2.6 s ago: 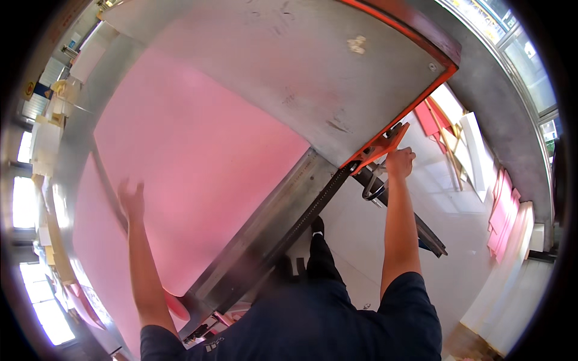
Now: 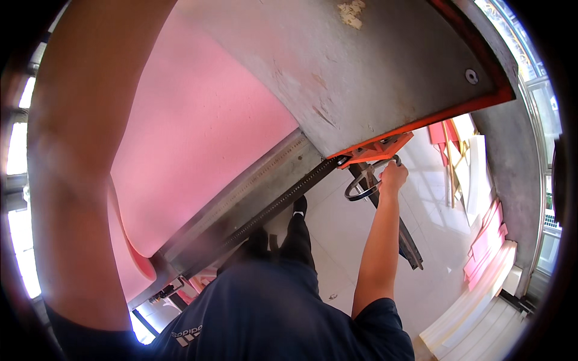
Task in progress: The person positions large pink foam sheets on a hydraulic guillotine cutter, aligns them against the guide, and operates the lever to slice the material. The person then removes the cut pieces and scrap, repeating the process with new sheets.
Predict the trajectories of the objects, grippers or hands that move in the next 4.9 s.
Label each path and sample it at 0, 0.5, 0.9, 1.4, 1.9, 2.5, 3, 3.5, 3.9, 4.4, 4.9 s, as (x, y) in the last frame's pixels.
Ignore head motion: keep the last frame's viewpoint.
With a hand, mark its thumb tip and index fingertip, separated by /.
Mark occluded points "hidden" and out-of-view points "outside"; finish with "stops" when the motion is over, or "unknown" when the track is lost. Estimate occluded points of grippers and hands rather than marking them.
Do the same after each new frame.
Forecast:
folded pink foam sheet: (194, 140) (194, 140) (194, 140) (194, 140) (194, 140) (102, 192) (114, 172) (110, 142) (104, 140) (108, 145) (104, 161)
orange-edged metal guide fence: hidden (344, 57) (342, 55) (342, 41) (90, 66) stops
metal handwheel: (371, 180) (371, 181) (369, 183) (374, 183) (366, 185) (309, 198) stops
sliding steel cutter table: (217, 221) (217, 221) (217, 221) (217, 221) (217, 221) (217, 221) (217, 221) (217, 221) (217, 221) (217, 221) (95, 175)
right hand: (393, 161)/(388, 163) (396, 151)/(405, 153) (384, 121)/(392, 117) (387, 111)/(393, 108) (394, 171)/(390, 167) (155, 232)/(149, 216) (169, 236)/(165, 218) (171, 237)/(167, 222) (173, 231)/(170, 216) (167, 222)/(162, 207) (166, 223)/(161, 209)

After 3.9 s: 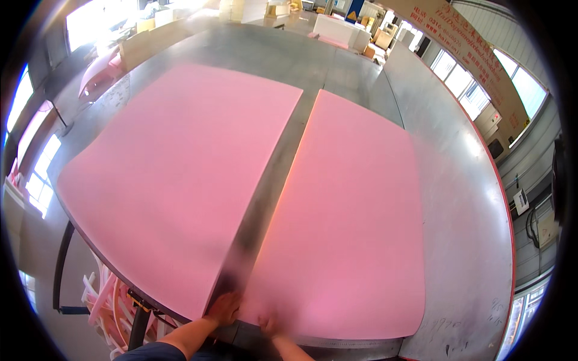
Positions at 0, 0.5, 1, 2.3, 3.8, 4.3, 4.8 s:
folded pink foam sheet: (348, 212) (339, 216) (339, 231) (345, 150) (360, 114) (358, 106) (358, 101)
sliding steel cutter table: (278, 171) (278, 171) (275, 200) (305, 135) (325, 91) stops
left hand: (239, 312)/(243, 299) (242, 300)/(245, 287) (246, 302)/(248, 289) (300, 216)/(303, 206) (300, 158)/(302, 151) (305, 138)/(307, 133) (312, 122)/(313, 118)
right hand: (260, 316)/(271, 303) (265, 304)/(276, 291) (265, 306)/(278, 294) (318, 220)/(327, 208) (318, 159)/(324, 153) (321, 140)/(328, 135) (326, 126)/(331, 120)

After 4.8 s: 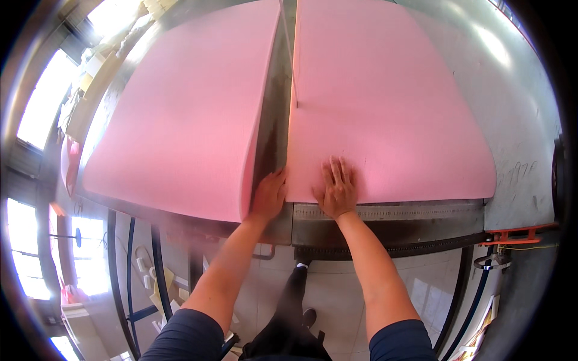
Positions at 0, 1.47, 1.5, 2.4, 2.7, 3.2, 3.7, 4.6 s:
folded pink foam sheet: (384, 99) (364, 95) (363, 96) (366, 94) (360, 89) (355, 75) (348, 67) (342, 55)
long pink foam offcut strips: hidden hidden hidden hidden (298, 102) (296, 91) (293, 80) (285, 69)
sliding steel cutter table: (275, 99) (309, 85) (309, 85) (309, 84) (303, 82) (299, 45) (281, 13) outside
left hand: (285, 185)/(286, 169) (290, 133)/(290, 124) (290, 134)/(290, 124) (293, 137)/(292, 126) (293, 140)/(293, 128) (294, 147)/(292, 133) (295, 151)/(292, 139) (296, 163)/(290, 150)
right hand: (316, 186)/(327, 162) (316, 132)/(325, 117) (316, 132)/(325, 117) (319, 136)/(328, 119) (319, 138)/(327, 122) (319, 142)/(326, 126) (319, 147)/(326, 132) (314, 144)/(320, 131)

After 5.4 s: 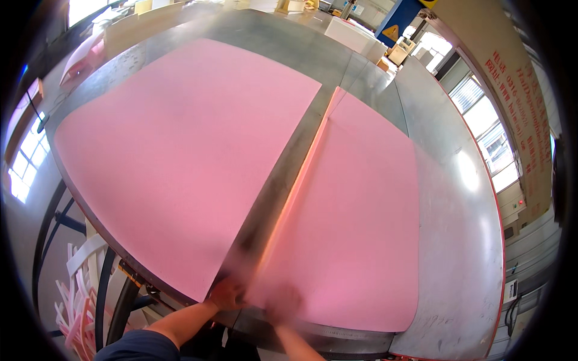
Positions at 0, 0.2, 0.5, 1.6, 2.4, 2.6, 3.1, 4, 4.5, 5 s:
folded pink foam sheet: (352, 217) (353, 215) (349, 219) (343, 256) outside stops
long pink foam offcut strips: (296, 190) (297, 184) (296, 186) (254, 258) hidden hidden hidden hidden hidden hidden
sliding steel cutter table: (289, 167) (289, 166) (292, 163) (318, 119) stops
left hand: (248, 304)/(248, 287) (248, 304)/(249, 287) (243, 304)/(244, 288) (218, 332)/(216, 323) outside unknown
right hand: (269, 298)/(281, 287) (268, 301)/(283, 288) (262, 302)/(275, 292) (244, 324)/(257, 314) outside unknown

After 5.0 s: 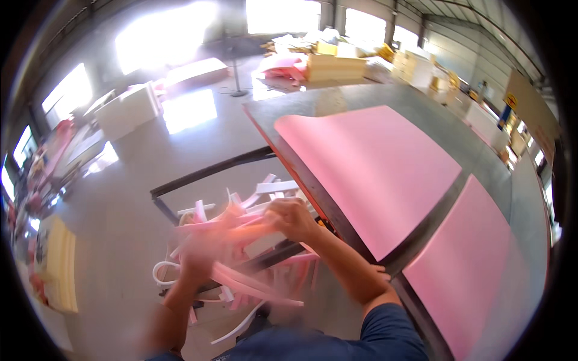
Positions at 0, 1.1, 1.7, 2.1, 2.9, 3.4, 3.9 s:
folded pink foam sheet: (461, 257) (461, 257) (469, 266) (476, 269) outside outside hidden
long pink foam offcut strips: (244, 235) (182, 154) hidden hidden hidden hidden hidden
left hand: (216, 250)/(219, 245) (173, 134)/(165, 126) (230, 196)/(222, 186) (328, 202)/(329, 194) (432, 284)/(433, 285) unknown
right hand: (275, 214)/(276, 216) (345, 221)/(343, 217) (428, 309)/(418, 312) (440, 303)/(437, 307) unknown

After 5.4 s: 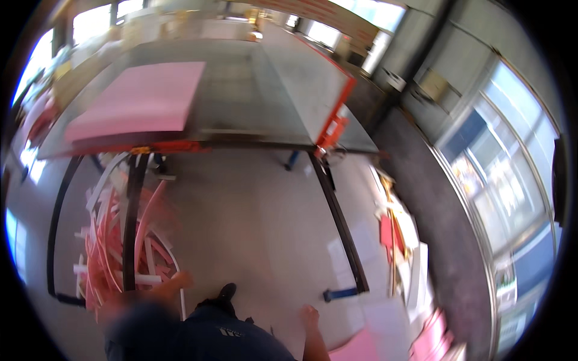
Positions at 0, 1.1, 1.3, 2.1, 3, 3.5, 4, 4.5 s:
orange-edged metal guide fence: (307, 77) (307, 77) (307, 77) (330, 90) (325, 87) (337, 93) (362, 106) (363, 106)
metal handwheel: (333, 157) (333, 157) (333, 157) (333, 157) (325, 184) (341, 169) (360, 152) (360, 153)
left hand: (194, 288)/(191, 286) (259, 148)/(257, 142) (273, 121)/(272, 115) (348, 76)/(347, 77) (347, 73)/(346, 75) (358, 76)/(357, 78) (376, 83)/(373, 83) (377, 84)/(375, 84)
right hand: (304, 316)/(305, 316) (340, 219)/(339, 222) (349, 192)/(347, 195) (324, 151)/(324, 159) (315, 188)/(315, 190) (339, 174)/(341, 179) (358, 156)/(359, 160) (358, 156)/(360, 162)

